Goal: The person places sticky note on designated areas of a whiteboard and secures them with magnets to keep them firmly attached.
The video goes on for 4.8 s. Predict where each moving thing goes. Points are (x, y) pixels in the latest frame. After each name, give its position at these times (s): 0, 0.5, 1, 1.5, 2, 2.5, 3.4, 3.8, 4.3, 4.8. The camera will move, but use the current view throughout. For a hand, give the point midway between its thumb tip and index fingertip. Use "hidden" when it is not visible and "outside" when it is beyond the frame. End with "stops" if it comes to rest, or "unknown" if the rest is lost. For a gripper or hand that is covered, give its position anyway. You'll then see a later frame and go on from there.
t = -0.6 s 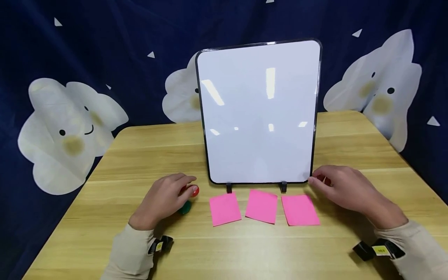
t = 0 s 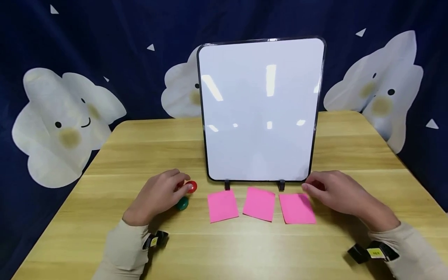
pink sticky note: (298, 208) (298, 208) (298, 208) (298, 208) (298, 208) (297, 206) (298, 206) (297, 199) (298, 186) (302, 171)
left hand: (188, 185) (183, 194) (182, 197) (183, 199) (183, 202) (183, 203) (183, 204) (182, 204) stops
right hand: (303, 189) (300, 196) (300, 204) (302, 203) (303, 202) (305, 202) (306, 199) (306, 193) (309, 181) (313, 167)

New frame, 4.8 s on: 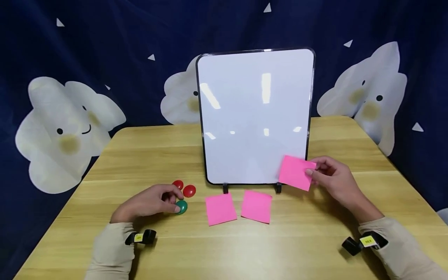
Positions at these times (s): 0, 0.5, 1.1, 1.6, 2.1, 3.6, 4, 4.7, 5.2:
pink sticky note: (297, 173) (293, 157) (292, 150) (293, 144) (291, 141) (292, 135) stops
right hand: (307, 168) (305, 154) (303, 146) (304, 140) (303, 138) (305, 129) stops

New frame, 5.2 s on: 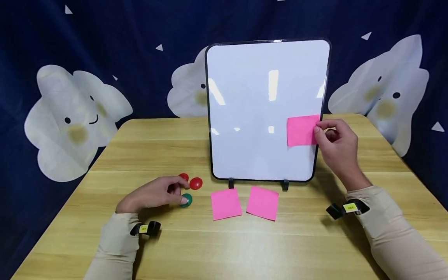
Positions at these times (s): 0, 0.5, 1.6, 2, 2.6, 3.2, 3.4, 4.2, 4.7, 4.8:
green round magnet: (186, 200) (186, 200) (186, 198) (188, 196) (191, 194) (193, 190) (194, 187) (210, 178) (223, 167) (228, 163)
left hand: (185, 197) (185, 198) (184, 199) (186, 199) (190, 196) (193, 190) (194, 185) (210, 176) (224, 167) (230, 164)

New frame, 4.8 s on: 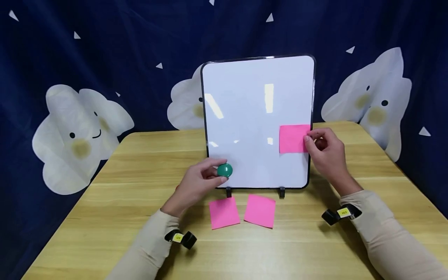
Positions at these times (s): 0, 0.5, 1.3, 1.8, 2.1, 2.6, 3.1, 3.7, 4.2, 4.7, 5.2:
green round magnet: (225, 170) (250, 156) (289, 136) (294, 128) stops
left hand: (226, 171) (253, 158) (289, 139) (296, 131) (297, 131) (297, 129) (298, 128) (295, 126) (276, 129) (227, 161) (208, 175)
right hand: (307, 136) (309, 136) (308, 137) (309, 136) (309, 137) (309, 137) (310, 138) (309, 138) (309, 138) (308, 139) (290, 166)

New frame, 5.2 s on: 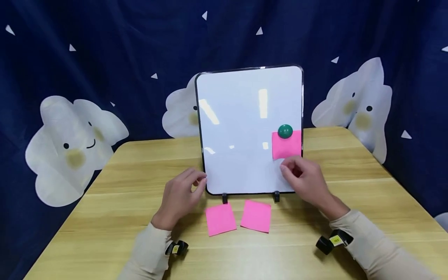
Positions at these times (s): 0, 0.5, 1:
left hand: (204, 180) (190, 181) (187, 187)
right hand: (282, 169) (262, 190) (258, 207)

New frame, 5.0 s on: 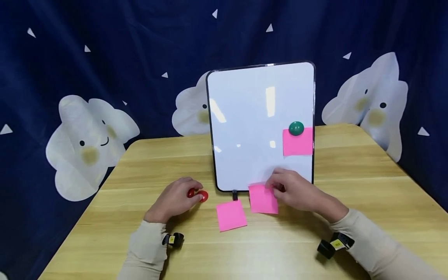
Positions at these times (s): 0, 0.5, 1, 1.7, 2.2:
pink sticky note: (263, 198) (265, 178) (268, 153) (265, 146) (267, 145)
right hand: (270, 193) (272, 169) (281, 146) (273, 142) (274, 141)

